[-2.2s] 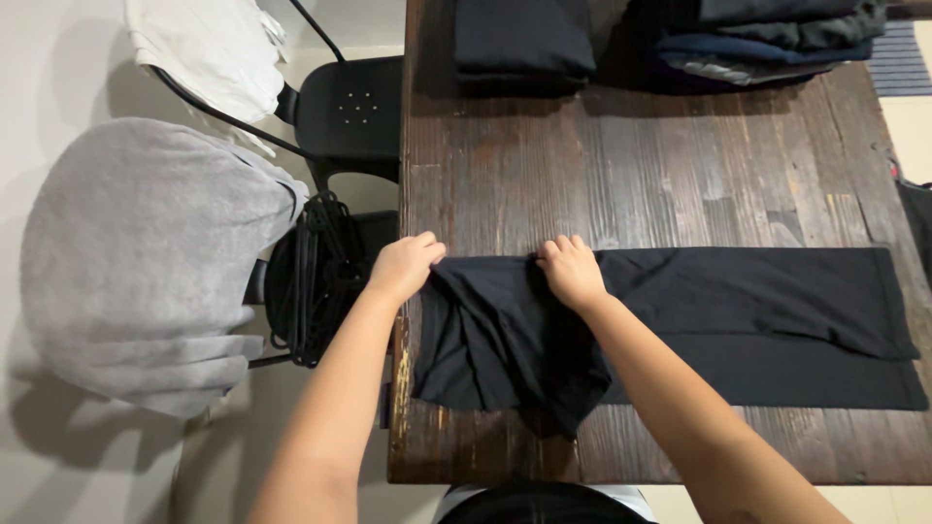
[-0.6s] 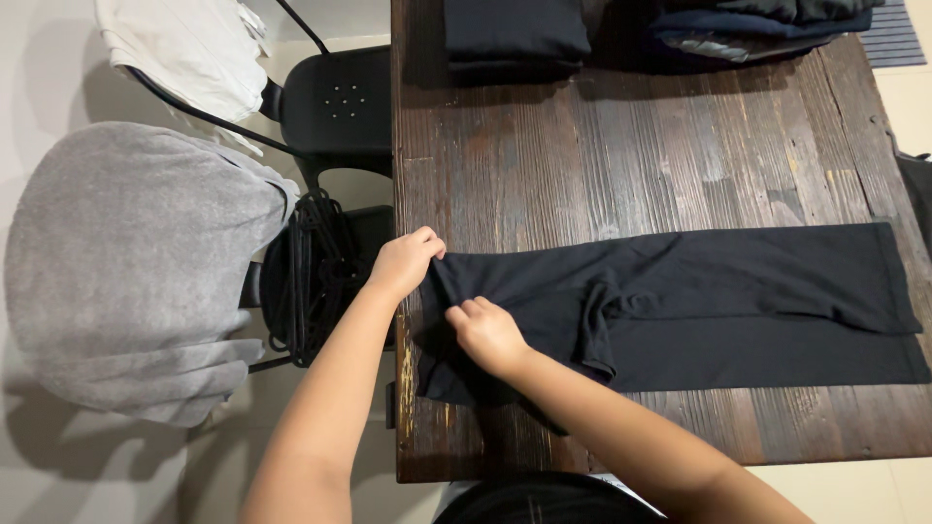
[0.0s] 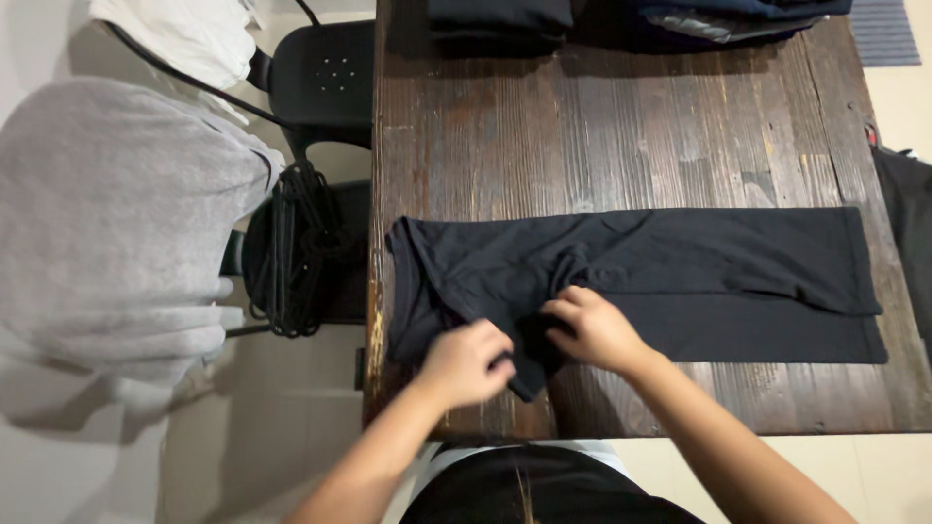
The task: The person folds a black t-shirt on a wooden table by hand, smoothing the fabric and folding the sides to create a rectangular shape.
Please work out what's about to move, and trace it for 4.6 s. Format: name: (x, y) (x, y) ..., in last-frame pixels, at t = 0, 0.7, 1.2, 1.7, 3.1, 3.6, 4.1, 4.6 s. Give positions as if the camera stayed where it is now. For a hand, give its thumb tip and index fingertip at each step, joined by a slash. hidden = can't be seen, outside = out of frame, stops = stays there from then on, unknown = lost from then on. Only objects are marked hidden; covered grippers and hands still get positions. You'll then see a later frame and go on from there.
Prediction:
black t-shirt: (633, 291) (639, 299) (639, 301) (610, 299) (612, 293) (604, 291) (617, 291) (613, 287)
left hand: (505, 368)/(505, 347) (512, 384)/(518, 383) (481, 330)/(483, 320) (442, 305)/(428, 277) (454, 320)/(440, 303) (455, 314)/(435, 289) (459, 289)/(444, 254) (567, 290)/(584, 278)
right hand: (557, 327)/(550, 309) (594, 329)/(585, 314) (574, 302)/(565, 293) (547, 266)/(553, 249) (594, 295)/(581, 271) (582, 260)/(576, 247) (594, 225)/(592, 210) (641, 291)/(633, 282)

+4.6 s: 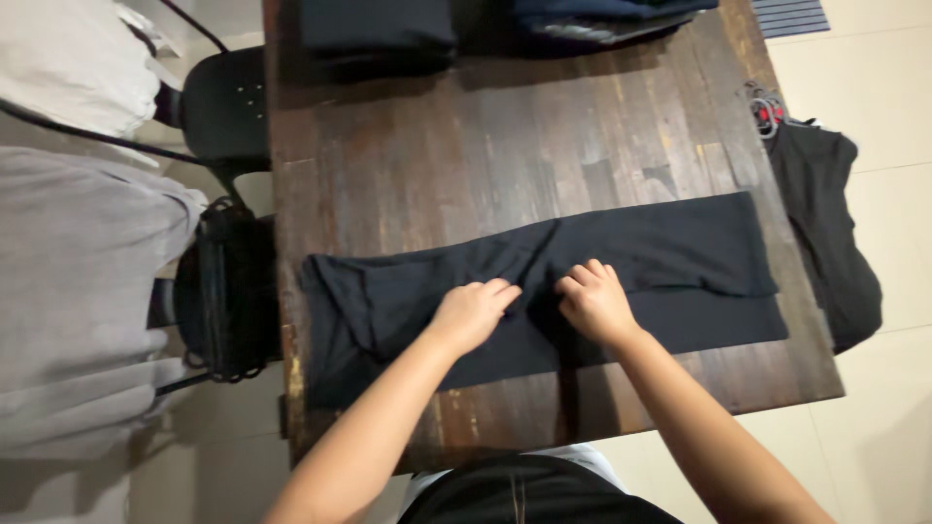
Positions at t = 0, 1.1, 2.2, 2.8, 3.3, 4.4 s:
black t-shirt: (542, 298) (569, 291) (587, 282) (567, 283) (587, 288) (566, 291)
left hand: (497, 309)/(511, 294) (531, 313)/(526, 299) (576, 223)/(586, 203) (577, 294)/(596, 281) (603, 243)/(609, 230) (514, 320)/(503, 281)
right hand: (570, 298)/(561, 290) (779, 274)/(776, 265) (813, 170)/(823, 168) (798, 287)/(793, 278) (614, 310)/(604, 292) (620, 281)/(617, 263)

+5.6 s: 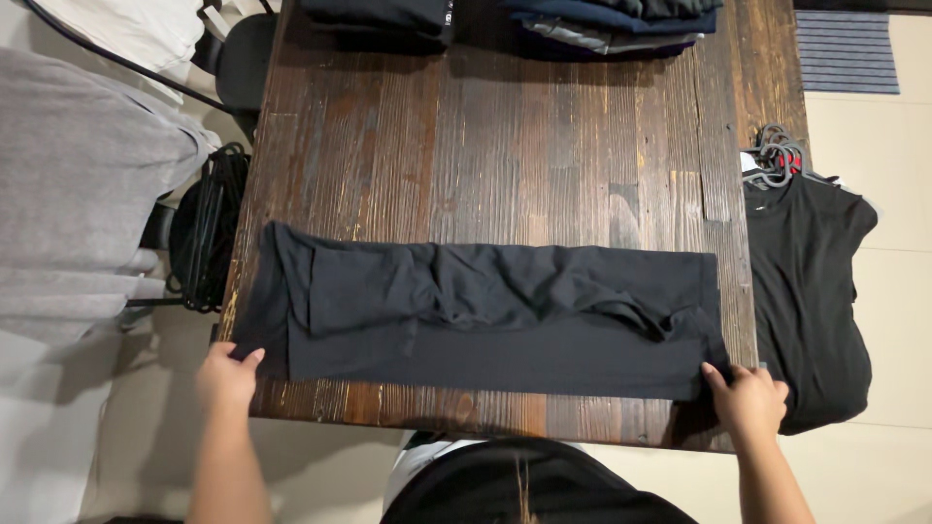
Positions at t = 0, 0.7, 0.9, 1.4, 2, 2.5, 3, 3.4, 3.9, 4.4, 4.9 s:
black t-shirt: (488, 320) (496, 334) (494, 341) (493, 292) (467, 291) (452, 302) (461, 307) (475, 300) (505, 301) (500, 274) (504, 254)
left hand: (261, 352)/(230, 348) (316, 320)/(312, 307) (303, 256)/(302, 245) (347, 262)/(332, 249) (370, 345)/(369, 303) (343, 357)/(346, 308) (391, 399)/(413, 364) (411, 436)/(441, 424) (535, 436)/(568, 417) (574, 380)/(598, 359) (580, 146)/(570, 128)
right hand: (704, 370)/(733, 365) (714, 343)/(707, 328) (752, 262)/(743, 257) (644, 272)/(661, 246) (446, 188)/(447, 176) (352, 172)/(345, 173) (463, 178)/(471, 170) (457, 160)/(463, 152) (551, 172)/(550, 161) (571, 229)/(585, 190) (627, 235)/(661, 202)

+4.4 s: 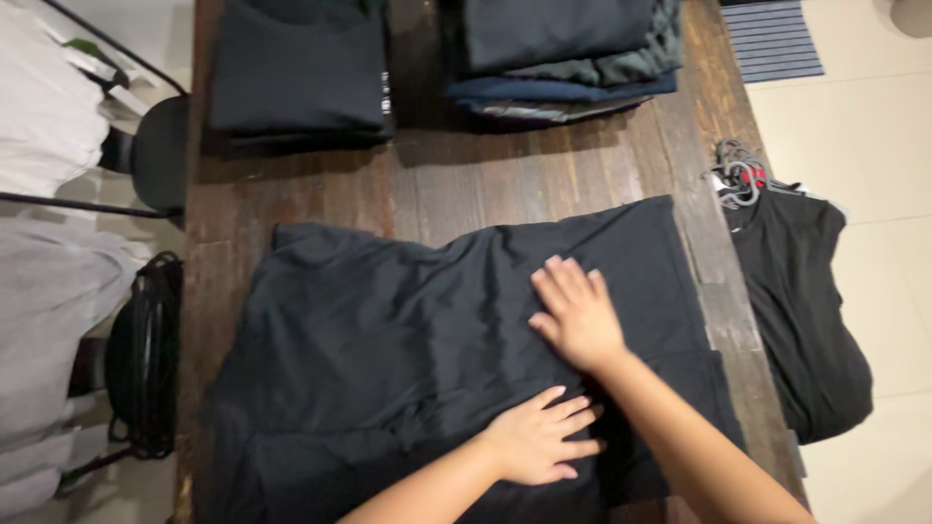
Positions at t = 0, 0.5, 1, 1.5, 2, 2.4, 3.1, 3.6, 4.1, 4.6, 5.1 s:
black t-shirt: (473, 371) (474, 348) (471, 345) (449, 361) (473, 379) (448, 397) (442, 412) (428, 426) (415, 440) (414, 418) (420, 411)
left hand: (570, 477)/(592, 449) (532, 220)/(518, 203) (541, 212)/(527, 200) (479, 282)/(477, 273) (272, 229)/(252, 247) (280, 303)/(275, 295) (318, 381)/(320, 376) (304, 374)/(321, 359) (278, 365)/(273, 337) (239, 344)/(225, 344) (232, 359)/(214, 354)
right hand: (538, 310)/(545, 268) (595, 303)/(623, 265) (591, 299)/(622, 264) (567, 262)/(589, 226) (428, 331)/(426, 312) (382, 263)/(378, 255) (355, 337)/(320, 334) (334, 342)/(306, 326) (307, 312)/(305, 295) (294, 233)/(306, 219) (279, 213)/(284, 195)

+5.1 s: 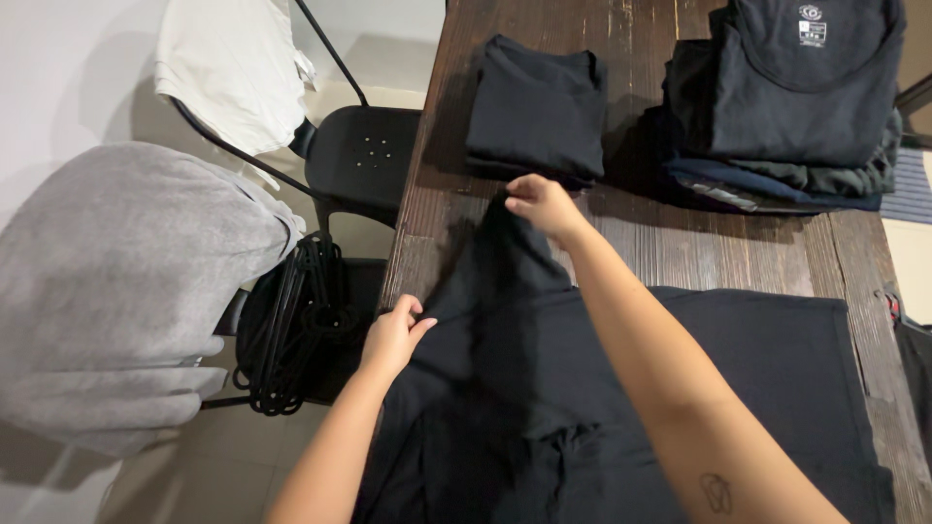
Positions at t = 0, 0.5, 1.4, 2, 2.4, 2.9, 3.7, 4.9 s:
black t-shirt: (612, 415) (623, 406) (630, 371) (629, 369) (624, 368) (642, 361) (638, 367) (675, 438)
left hand: (432, 321)/(415, 312) (476, 260)/(454, 244) (481, 186)/(478, 188) (586, 356)/(584, 346) (598, 468)/(626, 441) (589, 315)/(594, 299) (592, 230)/(583, 223) (774, 480)/(766, 457)
right hand: (510, 203)/(511, 188) (535, 252)/(542, 225) (573, 251)/(566, 242) (568, 221)/(575, 200) (550, 207)/(546, 197) (625, 286)/(630, 270) (617, 363)/(638, 326) (710, 429)/(715, 399)

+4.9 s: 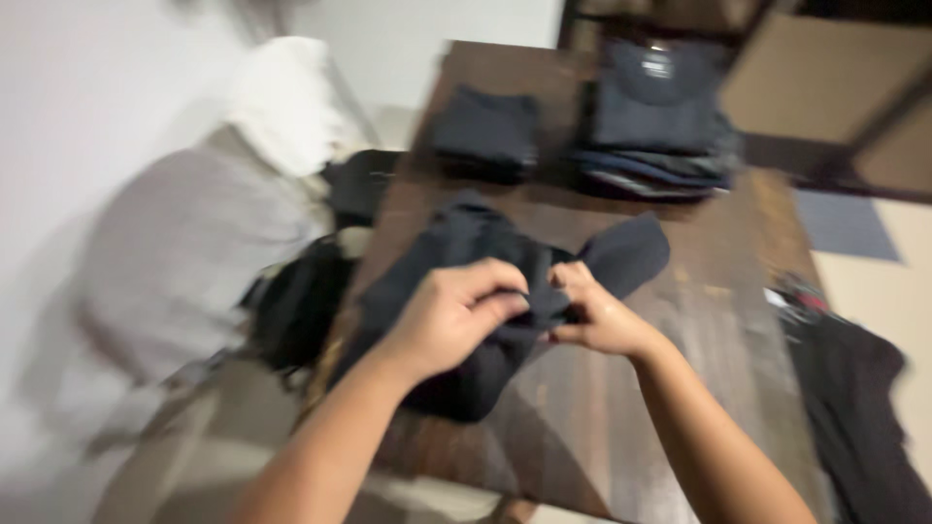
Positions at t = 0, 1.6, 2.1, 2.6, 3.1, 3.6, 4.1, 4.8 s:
black t-shirt: (488, 313) outside (63, 523) outside (37, 450) outside outside outside
left hand: (512, 299)/(512, 289) outside unknown
right hand: (548, 343)/(541, 309) (168, 473)/(128, 490) (349, 471)/(313, 473) (300, 168)/(304, 178) outside outside outside outside

